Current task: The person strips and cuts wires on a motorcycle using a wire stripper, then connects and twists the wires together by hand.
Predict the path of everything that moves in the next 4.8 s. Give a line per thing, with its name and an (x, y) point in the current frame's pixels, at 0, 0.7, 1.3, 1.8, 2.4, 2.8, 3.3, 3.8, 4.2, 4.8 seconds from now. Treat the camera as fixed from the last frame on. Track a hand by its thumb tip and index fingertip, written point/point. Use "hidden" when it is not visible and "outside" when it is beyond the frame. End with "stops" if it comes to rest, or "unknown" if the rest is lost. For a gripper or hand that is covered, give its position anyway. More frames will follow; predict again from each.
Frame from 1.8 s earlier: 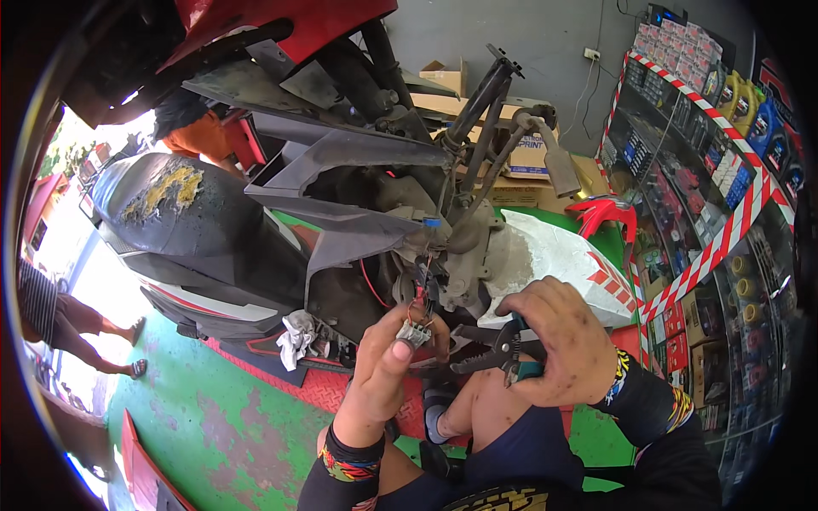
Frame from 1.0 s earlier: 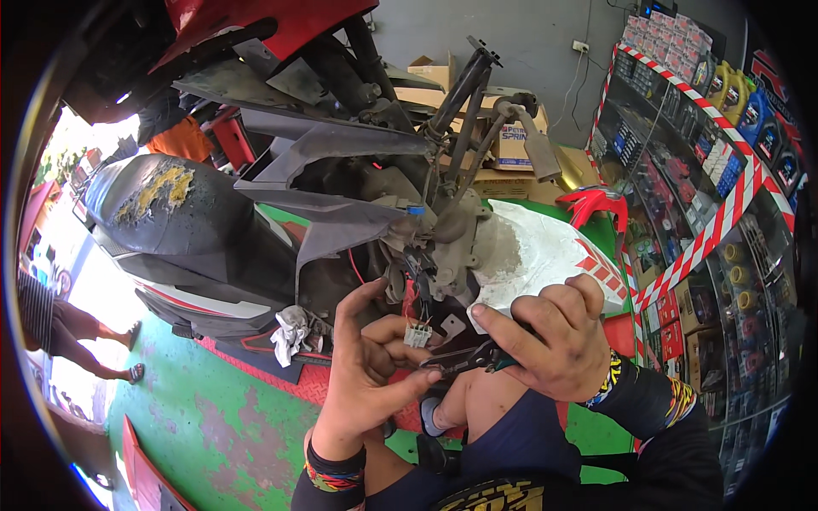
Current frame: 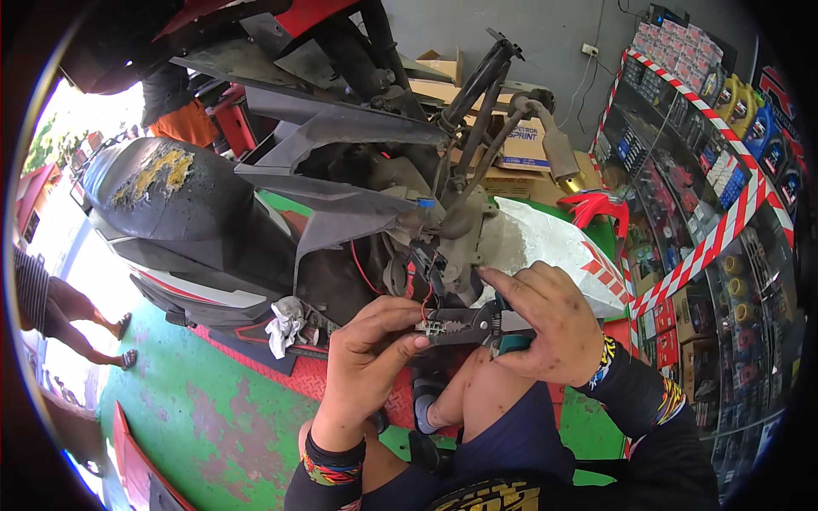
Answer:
wire stripper with teal handles: (491, 324) (489, 326) (489, 325) (490, 334) (489, 336) (486, 335) (487, 339) (566, 272) (507, 387) (434, 398)
white wiring connector: (432, 328) (428, 329) (425, 327) (428, 329) (427, 331) (425, 329) (424, 330) (421, 331) (416, 331) (408, 321)
left hand: (427, 342)/(424, 318) (427, 345)/(425, 318) (427, 346)/(425, 320) (432, 343)/(425, 318) (431, 347)/(424, 320) (431, 345)/(421, 320) (438, 350)/(421, 311) (423, 346)/(407, 324) (420, 349)/(404, 321) (415, 333)/(395, 294)
right hand: (500, 358)/(486, 270) (502, 356)/(486, 259) (510, 360)/(486, 256) (498, 362)/(499, 267) (500, 365)/(496, 266) (500, 367)/(495, 268) (498, 370)/(491, 277) (557, 316)/(524, 276) (518, 402)/(485, 343) (445, 419)/(425, 375)

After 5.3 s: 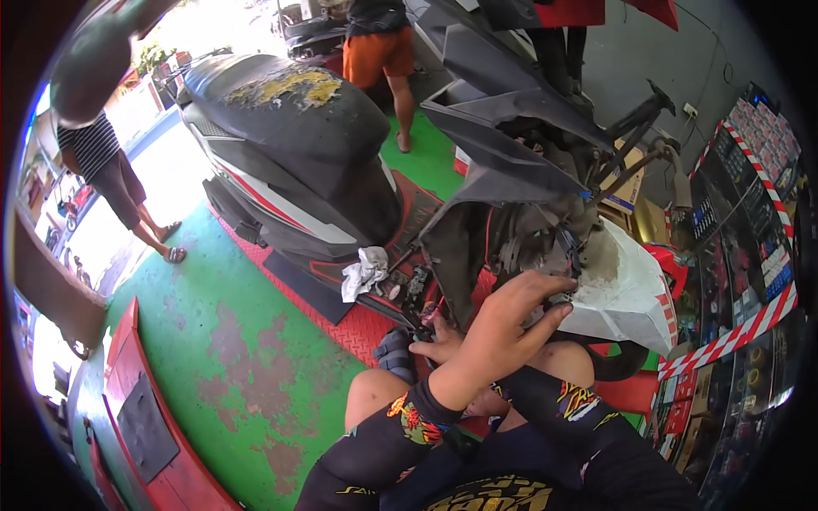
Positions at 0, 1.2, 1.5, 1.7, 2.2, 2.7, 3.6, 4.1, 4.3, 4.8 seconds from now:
wire stripper with teal handles: (423, 331) (517, 325) (501, 322) (500, 314) (513, 316) (529, 314) (512, 325) (474, 332) (473, 320) (470, 302)
long red wire: (487, 236) (473, 238) (474, 258) (481, 257) (484, 262) (484, 263) (497, 254) (475, 243) (479, 247) (485, 241)
left hand: (566, 312)/(570, 284) (473, 277)/(467, 251) (461, 290)/(459, 274) (467, 292)/(466, 276) (463, 299)/(464, 297) (457, 294)/(459, 298) (481, 306)/(488, 295) (450, 284)/(441, 278) (459, 294)/(456, 286) (462, 305)/(461, 286)
right hand: (409, 349)/(434, 319) (506, 345)/(504, 317) (476, 338)/(485, 311) (469, 322)/(476, 305) (495, 317)/(494, 305) (512, 310)/(506, 303) (494, 329)/(494, 312) (471, 357)/(447, 332) (470, 339)/(450, 314) (467, 322)/(447, 289)

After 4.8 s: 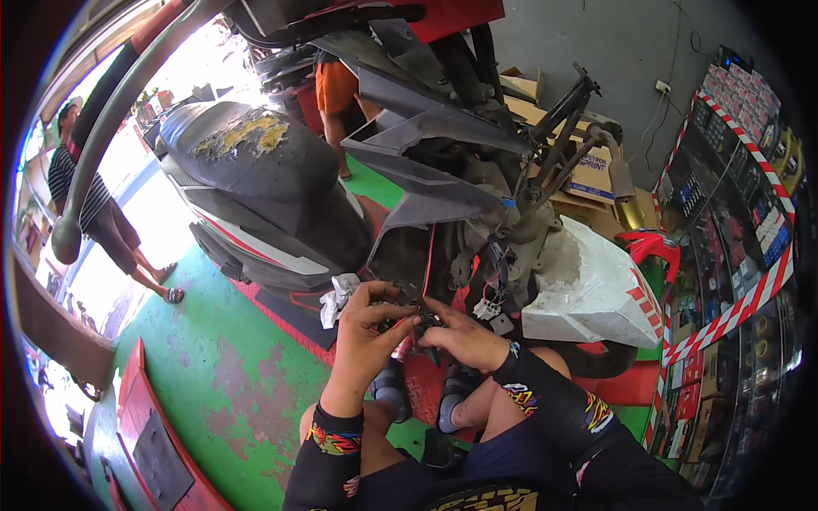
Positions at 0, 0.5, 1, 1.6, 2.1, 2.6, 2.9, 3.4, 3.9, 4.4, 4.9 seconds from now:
wire stripper with teal handles: (426, 321) (427, 322) (437, 330) (431, 328) (437, 316) (432, 333) (427, 346) (425, 357) (423, 356) (406, 359) (410, 354)
short red wire piece: hidden hidden (400, 310) (395, 324) (387, 328) (398, 342) (395, 352) (389, 361) (386, 360) (388, 342) (348, 337)
left hand: (415, 325)/(411, 307) (412, 321)/(406, 310) (397, 317)/(400, 308) (394, 335)/(396, 310) (367, 336)/(366, 330) (392, 355)/(393, 339) (389, 357)/(388, 346) (390, 366)/(387, 353) (387, 364)/(385, 354) (377, 356)/(379, 349) (345, 348)/(355, 343)
right hand: (421, 341)/(405, 310) (425, 342)/(410, 304) (422, 352)/(412, 310) (404, 325)/(407, 314) (407, 320)/(414, 309) (410, 337)/(410, 324) (425, 353)/(410, 323) (429, 370)/(403, 331) (433, 371)/(405, 330) (407, 381)/(392, 349) (412, 365)/(402, 334)

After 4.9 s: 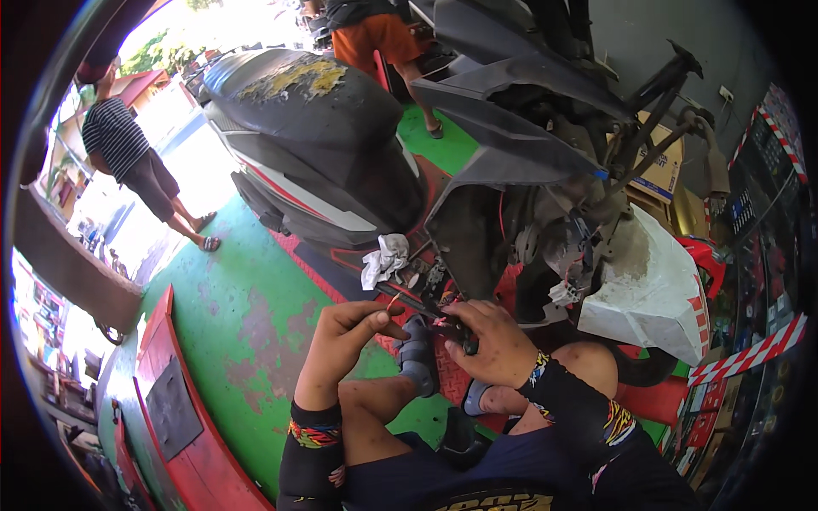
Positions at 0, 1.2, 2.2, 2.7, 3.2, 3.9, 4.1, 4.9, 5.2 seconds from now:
wire stripper with teal handles: (455, 331) (455, 322) (477, 343) (477, 354) (481, 341) (492, 338) (493, 334) (497, 334) (488, 336)
short red wire piece: (391, 304) (398, 302) hidden hidden hidden (450, 327) stops
left hand: (386, 316)/(397, 312) (398, 311)/(399, 302) (457, 353)/(460, 344) (458, 363)/(455, 355) (456, 362)/(456, 350) (426, 319)/(428, 318) (424, 320)/(425, 320) (421, 330)/(425, 308) (441, 345)/(437, 333)
right hand: (455, 343)/(449, 308) (448, 344)/(452, 297) (464, 342)/(451, 309) (466, 357)/(452, 328) (475, 357)/(453, 324) (456, 348)/(458, 324) (458, 337)/(462, 322) stops

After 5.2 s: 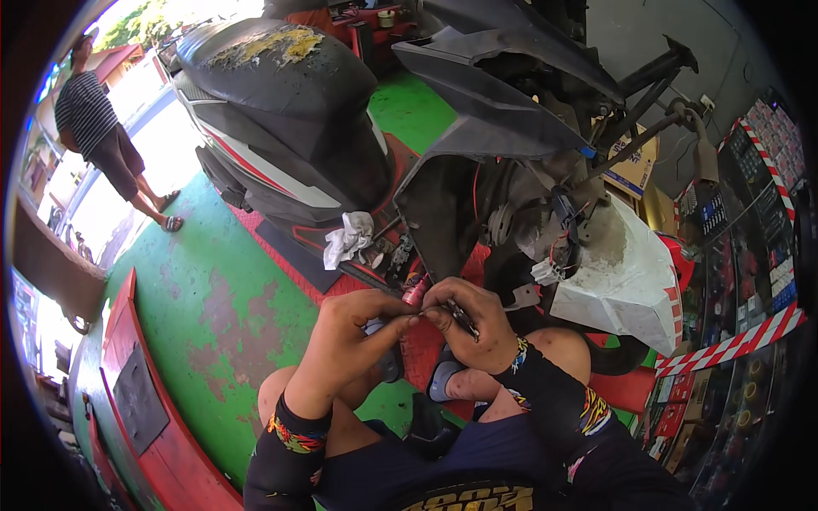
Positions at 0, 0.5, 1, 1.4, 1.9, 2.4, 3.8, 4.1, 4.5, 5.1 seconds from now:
wire stripper with teal handles: (461, 318) (455, 322) (430, 305) (379, 291) hidden hidden hidden hidden hidden hidden
short red wire piece: (419, 313) (417, 312) (355, 277) (342, 276) (345, 279) (381, 292) (575, 302) (573, 290) (557, 298) (550, 307)
left hand: (411, 327)/(407, 314) (403, 319)/(398, 313) (345, 285)/(344, 279) (331, 280)/(331, 273) (334, 279)/(341, 272) (379, 299)/(383, 296) (545, 279)/(532, 225) (545, 278)/(537, 245) (548, 289)/(543, 250) (554, 289)/(551, 240)
right hand: (428, 313)/(431, 305) (429, 318)/(428, 298) (422, 324)/(426, 295) (385, 321)/(395, 284) (398, 268)/(405, 236) (385, 295)/(380, 290) (581, 292)/(577, 262) (584, 278)/(583, 231) (570, 273)/(573, 245) (566, 272)/(561, 268)

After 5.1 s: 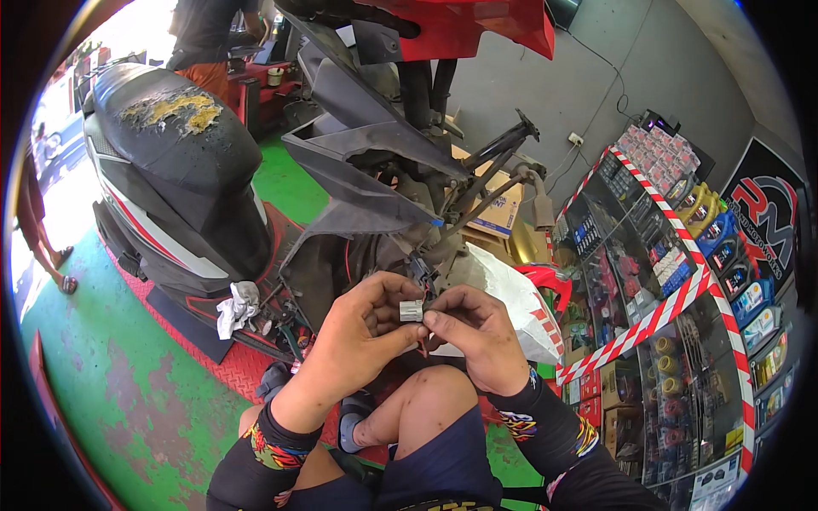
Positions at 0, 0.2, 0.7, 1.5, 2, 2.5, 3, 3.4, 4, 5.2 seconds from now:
white wiring connector: (410, 310) (411, 313) (410, 321) (402, 324) stops
short red wire piece: (424, 346) (427, 343) (427, 336) (419, 331) stops
left hand: (424, 331)/(415, 294) (417, 332)/(418, 300) (407, 331)/(408, 310) (400, 335)/(401, 312) (405, 336)/(406, 312) (405, 340)/(407, 323) (404, 340)/(403, 318) (402, 343)/(405, 321) (401, 341)/(400, 317) (400, 340)/(400, 312)
right hand: (431, 317)/(428, 314) (431, 317)/(430, 320) (426, 315)/(428, 329) (442, 334)/(436, 312) (433, 341)/(425, 322) (431, 317)/(429, 343) (434, 343)/(432, 322) (426, 335)/(432, 325) (441, 339)/(436, 316) (440, 335)/(433, 320)

